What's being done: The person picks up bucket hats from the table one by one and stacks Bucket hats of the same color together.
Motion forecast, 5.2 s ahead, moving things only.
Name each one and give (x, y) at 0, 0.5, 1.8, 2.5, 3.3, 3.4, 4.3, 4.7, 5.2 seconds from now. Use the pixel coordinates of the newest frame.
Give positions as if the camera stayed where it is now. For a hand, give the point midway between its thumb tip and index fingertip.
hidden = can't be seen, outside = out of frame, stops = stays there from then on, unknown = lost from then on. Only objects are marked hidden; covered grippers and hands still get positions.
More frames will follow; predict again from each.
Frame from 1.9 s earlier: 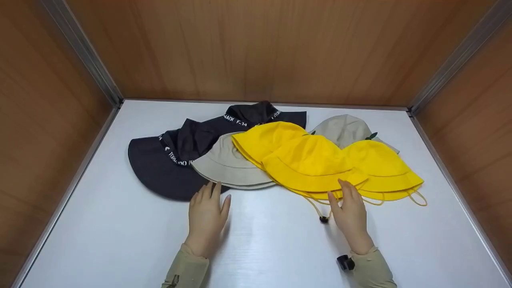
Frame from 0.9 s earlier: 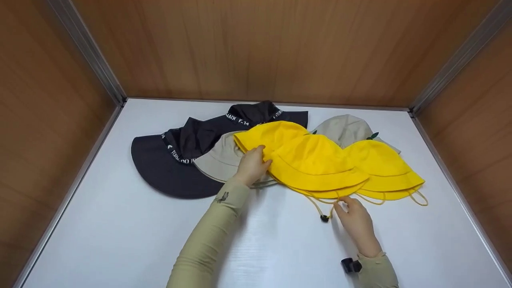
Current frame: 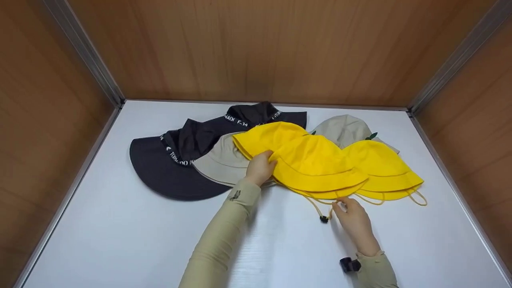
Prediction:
yellow bucket hat: (316, 164) (319, 159) (300, 171) (270, 192) (237, 204) (231, 204) (207, 213) (205, 214) (203, 215)
left hand: (271, 156) (283, 146) (263, 160) (223, 179) (182, 206) (175, 206) (148, 217) (146, 220) (143, 221)
right hand: (332, 202) (334, 201) (337, 172) (311, 201) (280, 206) (275, 206) (251, 212) stops

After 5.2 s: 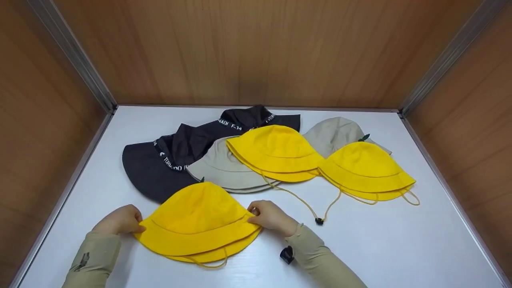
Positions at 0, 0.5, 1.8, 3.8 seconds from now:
left hand: (137, 228) (136, 225) (232, 222) (259, 232)
right hand: (244, 218) (246, 217) (292, 197) (403, 182)

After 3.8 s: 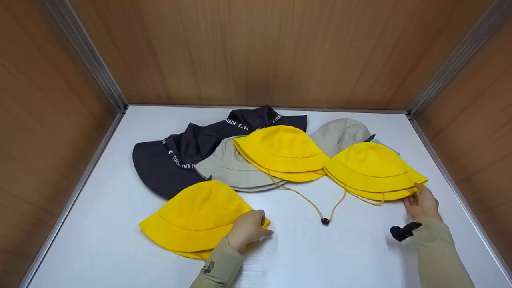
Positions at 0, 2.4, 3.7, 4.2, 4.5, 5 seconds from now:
yellow bucket hat: (374, 170) hidden (309, 183) (303, 191) (303, 193) (293, 195)
left hand: (265, 231) (273, 191) (280, 186) (283, 189) (281, 190) (262, 189)

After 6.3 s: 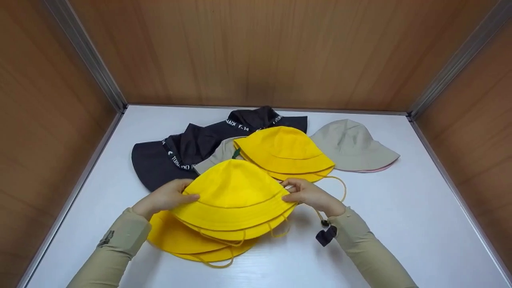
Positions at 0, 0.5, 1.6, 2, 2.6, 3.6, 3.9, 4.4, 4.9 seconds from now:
yellow bucket hat: (235, 198) (219, 206) (216, 208) (208, 213) (207, 218) (210, 216) (213, 216) (226, 222) (226, 222)
left hand: (197, 193) (179, 206) (172, 211) (168, 215) (166, 218) (165, 215) (166, 213) (186, 210) (207, 214)
right hand: (276, 195) (259, 204) (254, 212) (250, 219) (248, 223) (257, 225) (259, 222) (281, 215) (309, 211)

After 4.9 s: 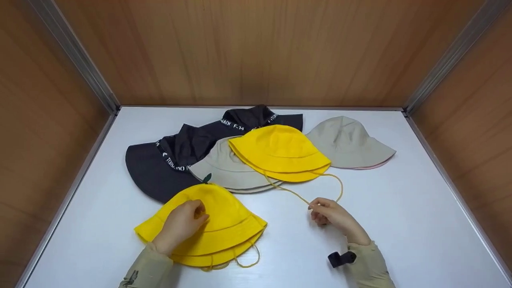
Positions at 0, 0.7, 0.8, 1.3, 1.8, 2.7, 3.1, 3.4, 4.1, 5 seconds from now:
yellow bucket hat with cord toggle: (281, 152) (281, 152) (281, 152) (281, 152) (281, 152) (282, 151) (282, 151) (284, 151) (278, 140) (278, 134)
left hand: (203, 216) (223, 184) (223, 177) (220, 150) (225, 142) (250, 149) (252, 153) (255, 155) (258, 146) (256, 146)
right hand: (306, 210) (341, 202) (341, 202) (339, 204) (339, 204) (340, 203) (340, 204) (340, 204) (338, 204) (305, 225)

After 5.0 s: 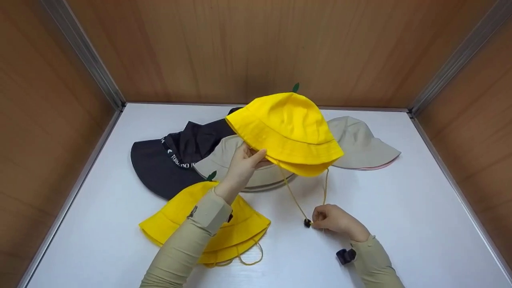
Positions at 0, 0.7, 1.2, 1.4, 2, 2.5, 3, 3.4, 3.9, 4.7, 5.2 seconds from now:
yellow bucket hat with cord toggle: (286, 132) (283, 150) (281, 153) (278, 155) (274, 159) (274, 166) (286, 170) (284, 179) (271, 180) (222, 200) (210, 211)
left hand: (263, 144) (261, 158) (261, 164) (260, 167) (255, 172) (244, 178) (229, 180) (232, 187) (218, 181) (174, 193) (164, 198)
right hand: (309, 224) (322, 186) (326, 179) (324, 181) (323, 180) (324, 183) (340, 172) (340, 172) (328, 182) (285, 205) (271, 213)

